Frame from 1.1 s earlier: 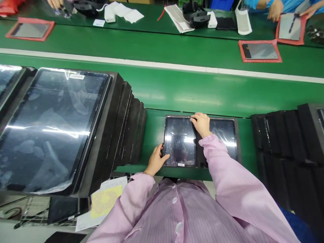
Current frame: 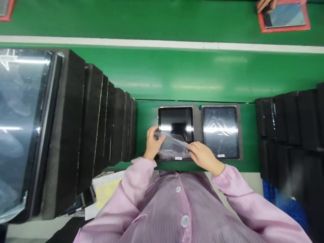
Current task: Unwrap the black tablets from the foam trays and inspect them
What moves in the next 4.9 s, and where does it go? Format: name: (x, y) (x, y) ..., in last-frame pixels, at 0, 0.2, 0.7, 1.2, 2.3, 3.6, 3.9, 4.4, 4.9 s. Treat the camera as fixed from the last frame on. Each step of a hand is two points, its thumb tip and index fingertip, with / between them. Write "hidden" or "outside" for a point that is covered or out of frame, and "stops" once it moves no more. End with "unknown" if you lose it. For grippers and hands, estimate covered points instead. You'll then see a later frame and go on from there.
black tablet: (176, 132) (177, 133) (177, 133) (172, 131) (172, 131) (172, 131) (172, 131) (176, 138) (222, 152)
black tablet: (220, 132) (220, 132) (220, 132) (220, 133) (223, 132) (224, 140) (183, 137) (176, 136) (228, 152)
clear plastic film: (173, 145) (176, 133) (176, 128) (174, 131) hidden hidden hidden hidden hidden
clear plastic film: (220, 132) (220, 132) (220, 132) (220, 133) (195, 122) hidden hidden hidden hidden
left hand: (163, 136)/(160, 129) (166, 130)/(160, 125) (165, 130)/(160, 125) (178, 153)/(179, 144) (184, 133)/(184, 139) (195, 150)/(200, 146) (166, 143)/(165, 134) (165, 139)/(157, 129) (210, 162)/(203, 147)
right hand: (192, 150)/(184, 145) (186, 146)/(185, 132) (195, 136)/(192, 135) (240, 124)/(237, 123) (241, 140)/(231, 138) (241, 134)/(232, 132) (195, 132)/(195, 131) (180, 133)/(182, 133) (243, 164)/(243, 149)

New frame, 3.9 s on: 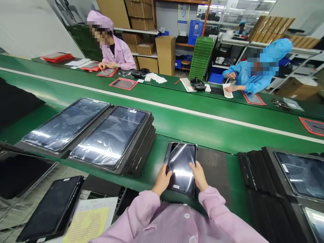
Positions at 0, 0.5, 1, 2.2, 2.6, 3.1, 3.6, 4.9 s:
black tablet: (171, 159) (176, 169) (207, 179) (208, 179) (208, 181) (210, 173) (201, 171) (203, 175)
black tablet: (182, 168) (177, 166) (209, 175) (212, 173) (212, 177) (212, 169) (203, 167) (202, 168)
left hand: (168, 171)/(169, 163) (168, 167)/(164, 158) (197, 179)/(194, 169) (200, 181)/(200, 171) (200, 185)/(201, 174) (198, 171)/(198, 164) (197, 164)/(198, 162) (197, 166)/(201, 169)
right hand: (191, 163)/(191, 164) (181, 160)/(182, 163) (216, 182)/(218, 175) (227, 184)/(224, 175) (228, 189)/(224, 179) (223, 176)/(227, 171) (209, 171)/(207, 173) (209, 173)/(204, 173)

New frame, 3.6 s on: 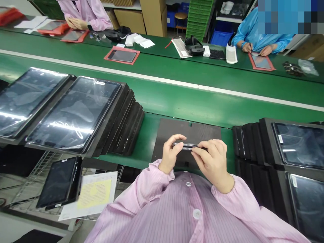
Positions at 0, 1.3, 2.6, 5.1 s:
black tablet: (188, 148) (183, 144) (248, 213) hidden
black tablet: (188, 144) (187, 146) (225, 177) hidden
black tablet: (77, 112) (77, 112) (77, 112) (82, 107)
left hand: (182, 142)/(185, 139) (182, 144)/(186, 146) (202, 195)/(199, 170) (28, 122)/(34, 124)
right hand: (194, 149)/(192, 150) (194, 150)/(189, 150) (231, 180)/(233, 169) unknown

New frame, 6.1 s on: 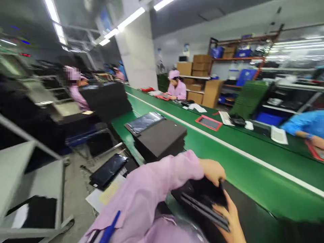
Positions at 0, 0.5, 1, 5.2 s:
black tablet: (210, 190) (208, 185) (217, 188) hidden
black tablet: (145, 122) (145, 122) (145, 122) (198, 146)
left hand: (219, 188)/(220, 188) (207, 171)/(210, 169) (200, 179)/(203, 183) (177, 137)/(177, 141)

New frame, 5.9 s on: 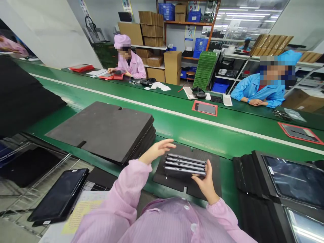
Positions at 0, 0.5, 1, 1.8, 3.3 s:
black tablet: (185, 171) (187, 171) (198, 188) (199, 192) (193, 185)
black tablet: (185, 167) (187, 167) (198, 183) (199, 185) (193, 180)
black tablet: (185, 162) (187, 164) (198, 178) (199, 179) (192, 176)
black tablet: (186, 158) (187, 160) (198, 172) (199, 173) (192, 172)
left hand: (173, 153)/(176, 145) (180, 173)/(173, 158) (187, 188)/(177, 168) (186, 193)/(177, 171) (179, 186)/(178, 167)
right hand: (193, 174)/(205, 161) (190, 176)/(195, 167) (201, 187)/(208, 170) (203, 194)/(209, 171) (199, 181)/(203, 171)

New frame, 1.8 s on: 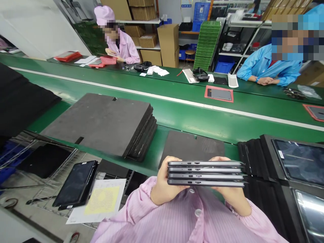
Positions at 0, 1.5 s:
black tablet: (205, 183) (198, 173)
black tablet: (205, 176) (197, 168)
black tablet: (205, 170) (197, 164)
black tablet: (205, 164) (196, 160)
left hand: (192, 185)/(181, 163) (183, 175)/(182, 156)
right hand: (209, 184)/(215, 160) (204, 169)/(208, 159)

